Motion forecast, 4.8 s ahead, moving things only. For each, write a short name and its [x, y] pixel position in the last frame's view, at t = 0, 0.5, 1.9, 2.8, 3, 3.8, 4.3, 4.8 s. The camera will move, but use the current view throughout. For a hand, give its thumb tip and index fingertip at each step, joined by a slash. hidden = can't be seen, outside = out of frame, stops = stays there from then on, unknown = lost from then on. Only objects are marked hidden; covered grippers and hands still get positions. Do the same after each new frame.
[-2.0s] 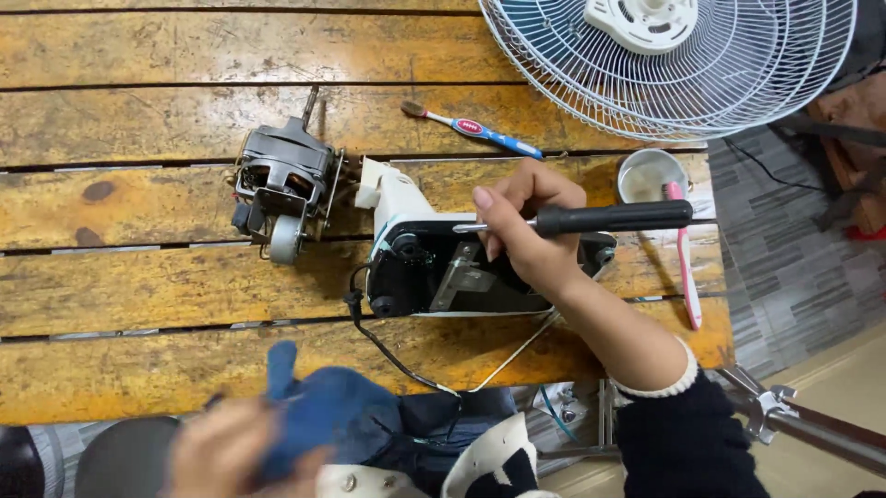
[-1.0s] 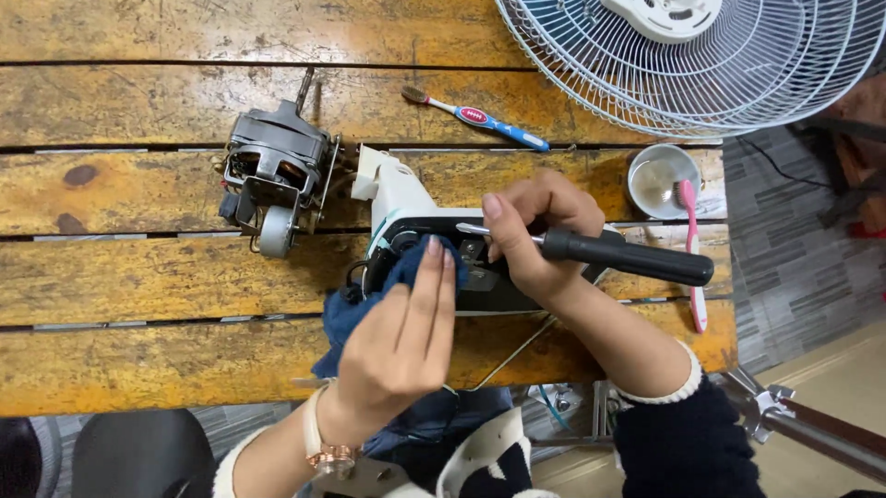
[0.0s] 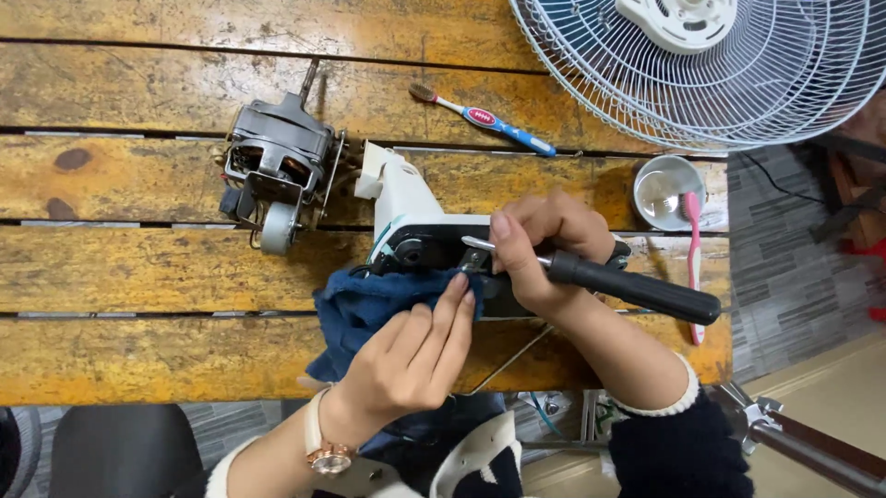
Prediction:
blue cloth: [367, 307] [359, 285] [364, 258] [323, 321] stops
black-handled screwdriver: [595, 278] [592, 280] [574, 282] [579, 260] [586, 255] [433, 318] [428, 320] [422, 314]
white fan base with black underside: [487, 263] [478, 268] [445, 266] [444, 256] [452, 257] [431, 227] stops
left hand: [465, 309]/[467, 296] [438, 295]/[446, 273] [354, 275]/[363, 248] [382, 218]/[428, 168] [420, 227]/[434, 206] [390, 233]/[413, 205] stops
right hand: [498, 214]/[527, 251] [503, 216]/[529, 256] [512, 224]/[535, 254] [510, 212]/[537, 238] [524, 220]/[544, 244] [424, 287]/[443, 308] [420, 288]/[438, 312] [414, 284]/[440, 320]

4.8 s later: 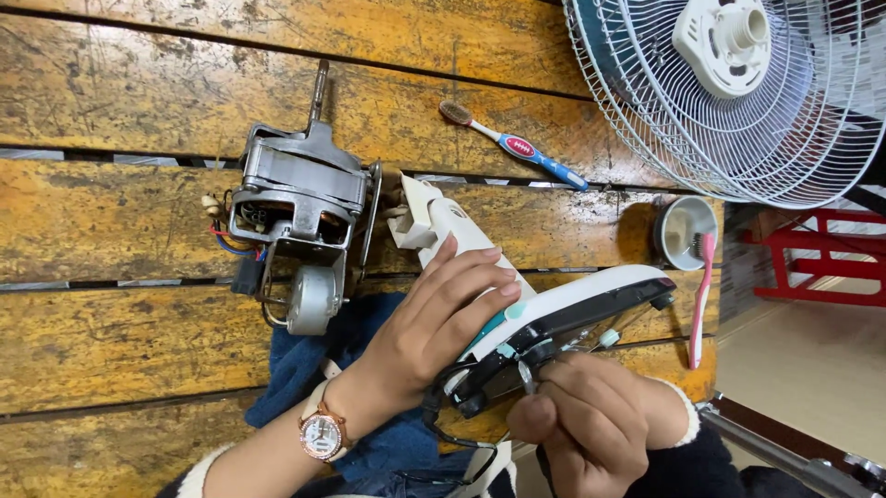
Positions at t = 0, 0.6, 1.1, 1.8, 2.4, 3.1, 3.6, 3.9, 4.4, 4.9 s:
right hand: [539, 400]/[568, 438] [543, 392]/[556, 415] [547, 399]/[572, 436] [549, 392]/[581, 439] [533, 402]/[570, 430] [553, 394]/[590, 436] [547, 383]/[552, 406] [538, 392]/[541, 398] [539, 398]/[576, 441] [549, 392]/[577, 438]

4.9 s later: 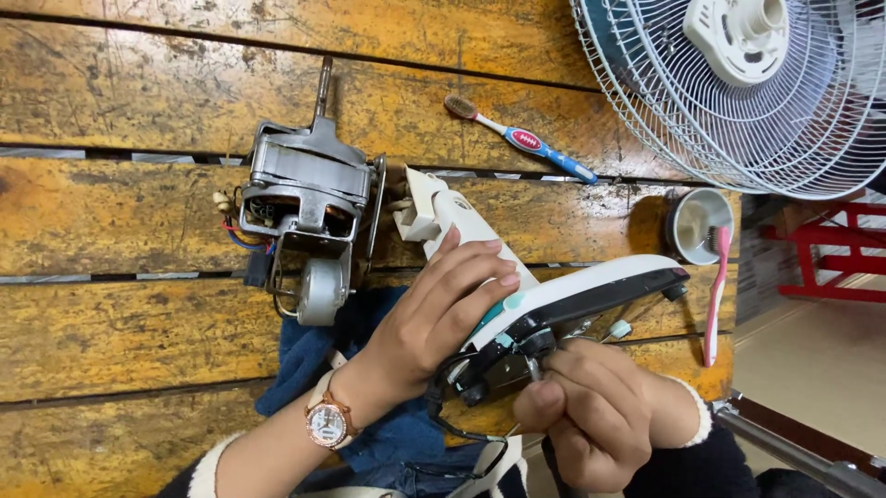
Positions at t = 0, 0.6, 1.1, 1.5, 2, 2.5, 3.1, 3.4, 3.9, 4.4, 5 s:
black-handled screwdriver: [554, 429] [559, 427] [565, 430] [569, 444] [537, 429] [528, 425] [537, 426] stops
right hand: [545, 385]/[573, 432] [558, 374]/[578, 419] [553, 372]/[595, 433] [538, 393]/[576, 419] [530, 384]/[534, 411] [517, 386]/[540, 412] [532, 383]/[539, 405] [532, 379]/[533, 395] [515, 386]/[530, 391] [528, 373]/[535, 392] [529, 376]/[532, 389]

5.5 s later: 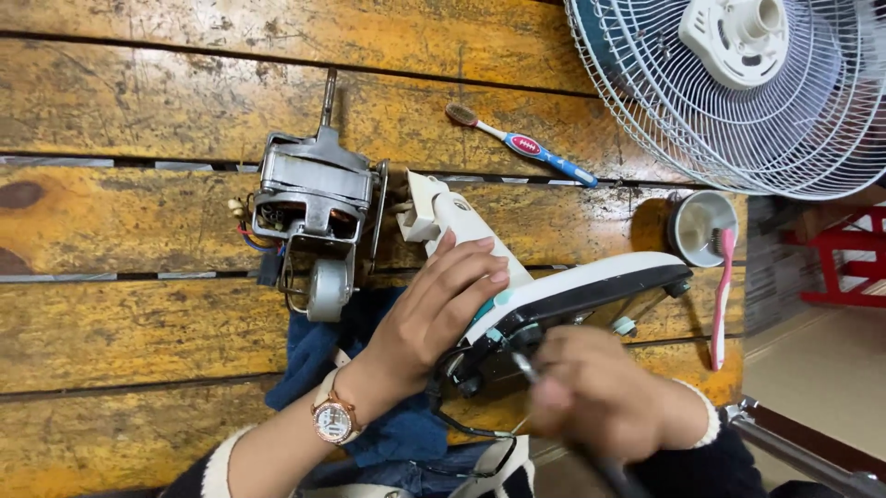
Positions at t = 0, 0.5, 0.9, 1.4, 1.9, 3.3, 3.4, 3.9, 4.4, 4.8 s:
blue cloth: [343, 357] [373, 398] [427, 434] [446, 427] [431, 449] [442, 440] [444, 430] [393, 363] [413, 412] [409, 420]
black-handled screwdriver: [579, 432] [753, 359] [756, 356] [743, 363] [745, 383] [730, 395] [731, 379] [734, 371] [729, 397] [730, 388]
white fan base with black underside: [545, 302] [563, 334] [584, 339] [584, 333] [575, 348] [590, 339] [585, 335] [576, 330] [565, 336] [565, 332]
left hand: [473, 309]/[503, 281] [380, 343]/[374, 327] [442, 437]/[427, 416] [542, 318]/[558, 282] [514, 323]/[550, 291] [534, 300]/[546, 293] [530, 300]/[553, 286] [380, 290]/[353, 293] [504, 347]/[534, 296] [516, 340]/[548, 325]
right hand: [554, 395]/[552, 395] [671, 329]/[692, 339] [664, 320]/[689, 332] [657, 319]/[667, 340] [653, 345]/[675, 355] [669, 353]/[663, 367] [679, 339]/[670, 350] [676, 337]/[673, 354] [670, 369]/[674, 370] [682, 360]/[674, 376]

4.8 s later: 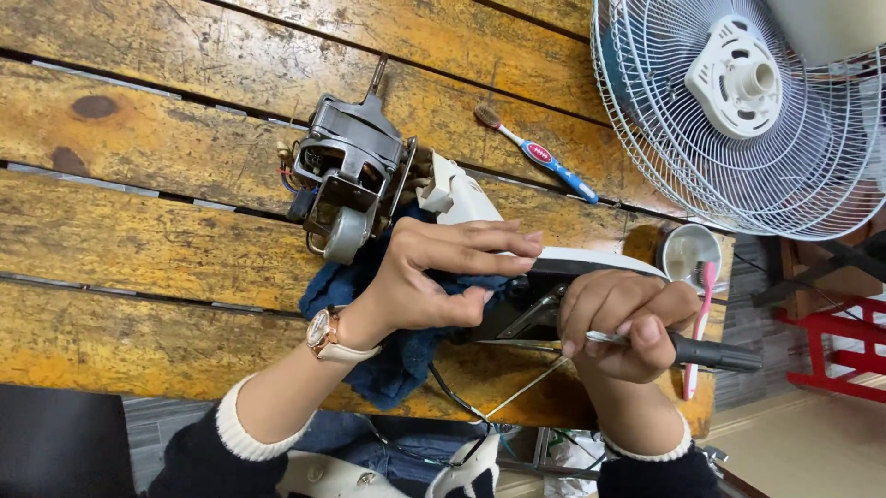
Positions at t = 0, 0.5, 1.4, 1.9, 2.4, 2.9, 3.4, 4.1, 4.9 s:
blue cloth: [395, 335] [391, 336] [387, 335] [377, 313] [363, 291] [373, 313] [384, 263] [392, 214] [396, 207]
black-handled screwdriver: [678, 350] [678, 348] [669, 356] [678, 345] [675, 336] [671, 341] [512, 391] [498, 345] [494, 354]
white fan base with black underside: [543, 288] [539, 288] [537, 289] [539, 284] [537, 279] [533, 286] [531, 273] [523, 233] [523, 226]
left hand: [499, 289]/[528, 270] [492, 293]/[519, 263] [492, 295]/[515, 261] [499, 303]/[526, 255] [481, 285]/[514, 242] [484, 267]/[507, 244] [475, 318]/[526, 254] [482, 275]/[538, 217] [483, 267]/[537, 220]
right hand: [640, 323]/[633, 339] [642, 318]/[634, 336] [633, 327]/[625, 340] [642, 312]/[637, 329] [635, 307]/[633, 315] [628, 309]/[635, 317] [493, 341]/[518, 364] [500, 325]/[518, 364] [499, 331]/[514, 364]

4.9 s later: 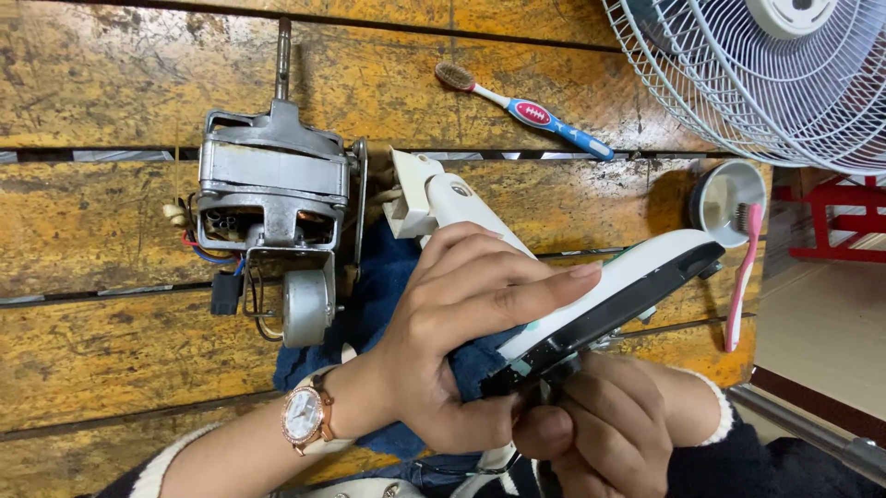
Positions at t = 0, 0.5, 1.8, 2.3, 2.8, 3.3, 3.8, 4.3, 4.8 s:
blue cloth: [374, 311] [397, 310] [462, 471] [446, 482] [414, 468] [386, 443] [392, 444] [396, 451] [401, 453]
black-handled screwdriver: [554, 463] [845, 439] [631, 346] stops
white fan base with black underside: [574, 307] [603, 301] [622, 360] [616, 369] [587, 372] [571, 352] [576, 347] [585, 348] [585, 353]
blue and red toothbrush: [530, 113] [530, 113] [530, 113] [530, 113] [532, 95] [616, 439] [572, 400] [561, 397] [590, 391]
pink and white toothbrush: [743, 277] [743, 277] [759, 276] [766, 287] [768, 339] stops
left hand: [530, 399]/[589, 281] [551, 411]/[597, 292] [542, 419]/[567, 305] [525, 441]/[559, 330] [508, 429]/[552, 323] [499, 415]/[543, 308] [493, 429]/[544, 314] [495, 428]/[542, 318] [503, 417]/[543, 317]
right hand: [548, 411]/[572, 443] [746, 421]/[724, 408] [732, 295]/[740, 295] [737, 293]/[765, 290] [569, 111]/[559, 90] [617, 464]/[613, 388] [565, 419]/[565, 387] [554, 416]/[551, 392] [582, 405]/[581, 393]

